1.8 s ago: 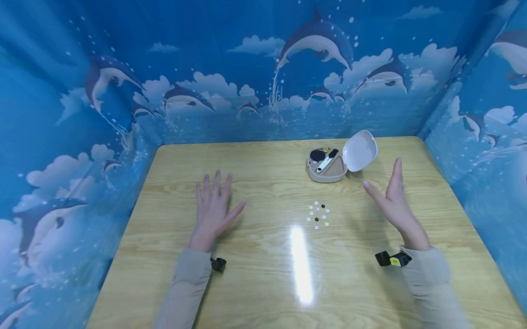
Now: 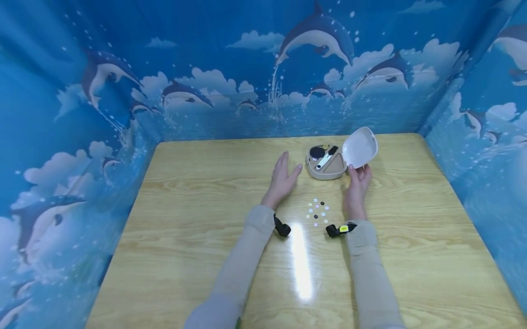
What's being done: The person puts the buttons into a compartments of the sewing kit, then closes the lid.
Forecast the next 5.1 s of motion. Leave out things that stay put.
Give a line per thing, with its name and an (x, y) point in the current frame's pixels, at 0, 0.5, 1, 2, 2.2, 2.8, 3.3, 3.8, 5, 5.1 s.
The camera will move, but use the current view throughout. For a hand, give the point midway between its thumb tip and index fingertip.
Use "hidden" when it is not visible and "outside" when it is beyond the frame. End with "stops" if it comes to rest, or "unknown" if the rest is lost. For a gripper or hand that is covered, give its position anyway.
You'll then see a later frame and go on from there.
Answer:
beige sewing kit with white lid: (336, 159) (336, 159) (336, 159) (333, 160) (330, 159) (319, 158) (308, 159) (299, 159) (279, 167) (278, 168)
left hand: (293, 157) (307, 156) (310, 160) (309, 160) unknown
right hand: (359, 163) (349, 164) (349, 165) (346, 162) (345, 159) (337, 156) (324, 154) (309, 155) (292, 160) (291, 160)

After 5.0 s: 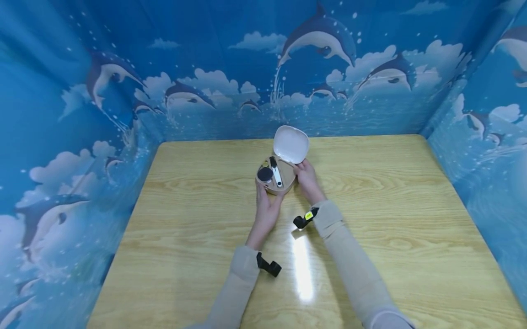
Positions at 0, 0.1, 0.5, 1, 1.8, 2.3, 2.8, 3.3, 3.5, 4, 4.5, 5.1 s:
beige sewing kit with white lid: (281, 167) (279, 168) (276, 170) (272, 173) (268, 178) (268, 182) (271, 187) (274, 193) (275, 195) stops
left hand: (268, 183) (266, 185) (255, 181) (259, 180) (259, 185) (261, 191) (265, 197) (269, 205) (270, 207) (270, 210) (266, 207) (262, 206)
right hand: (293, 160) (293, 161) (290, 161) (284, 164) (280, 166) (280, 173) (283, 182) (287, 189) unknown

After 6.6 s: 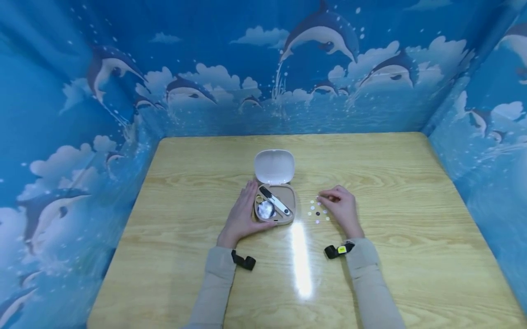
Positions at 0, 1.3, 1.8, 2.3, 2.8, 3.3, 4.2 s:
small white button: (318, 198) (316, 198) (317, 198) (316, 194) (306, 186) (289, 185) (275, 189)
right hand: (319, 197) (317, 198) (317, 197) (317, 195) (306, 187) (288, 185) (274, 190)

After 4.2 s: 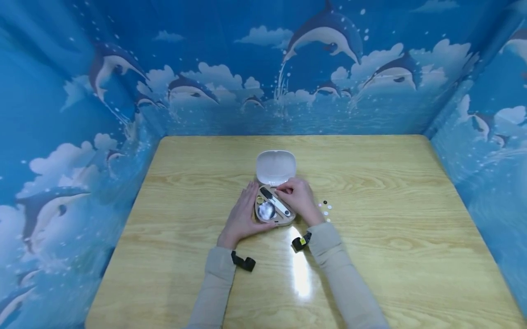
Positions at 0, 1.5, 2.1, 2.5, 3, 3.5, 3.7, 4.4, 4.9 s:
right hand: (275, 191) (312, 185) (315, 194) (313, 200) stops

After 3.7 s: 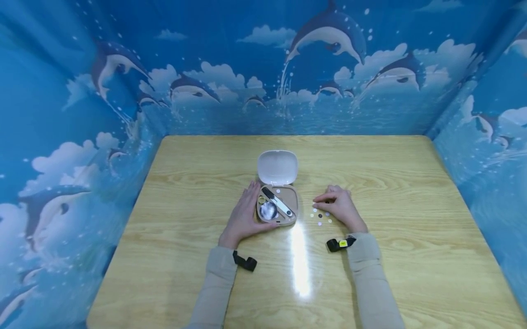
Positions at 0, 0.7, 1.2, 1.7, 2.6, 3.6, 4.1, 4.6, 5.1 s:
small white button: (315, 203) (314, 202) (314, 203) (314, 199) (295, 188) (284, 190) stops
right hand: (313, 204) (313, 204) (314, 203) (314, 200) (293, 188) (283, 191) (282, 190) (289, 186) (305, 184)

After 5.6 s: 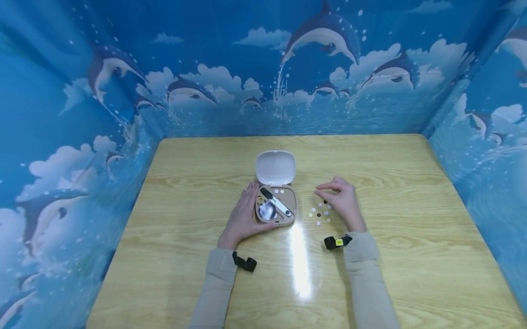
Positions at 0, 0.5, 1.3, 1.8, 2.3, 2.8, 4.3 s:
small black button: (325, 202) (325, 202) (325, 202) (325, 202) (325, 201) (324, 199) (291, 187)
right hand: (316, 191) (325, 199) (325, 203) (325, 203) (324, 202) (325, 199) (291, 188)

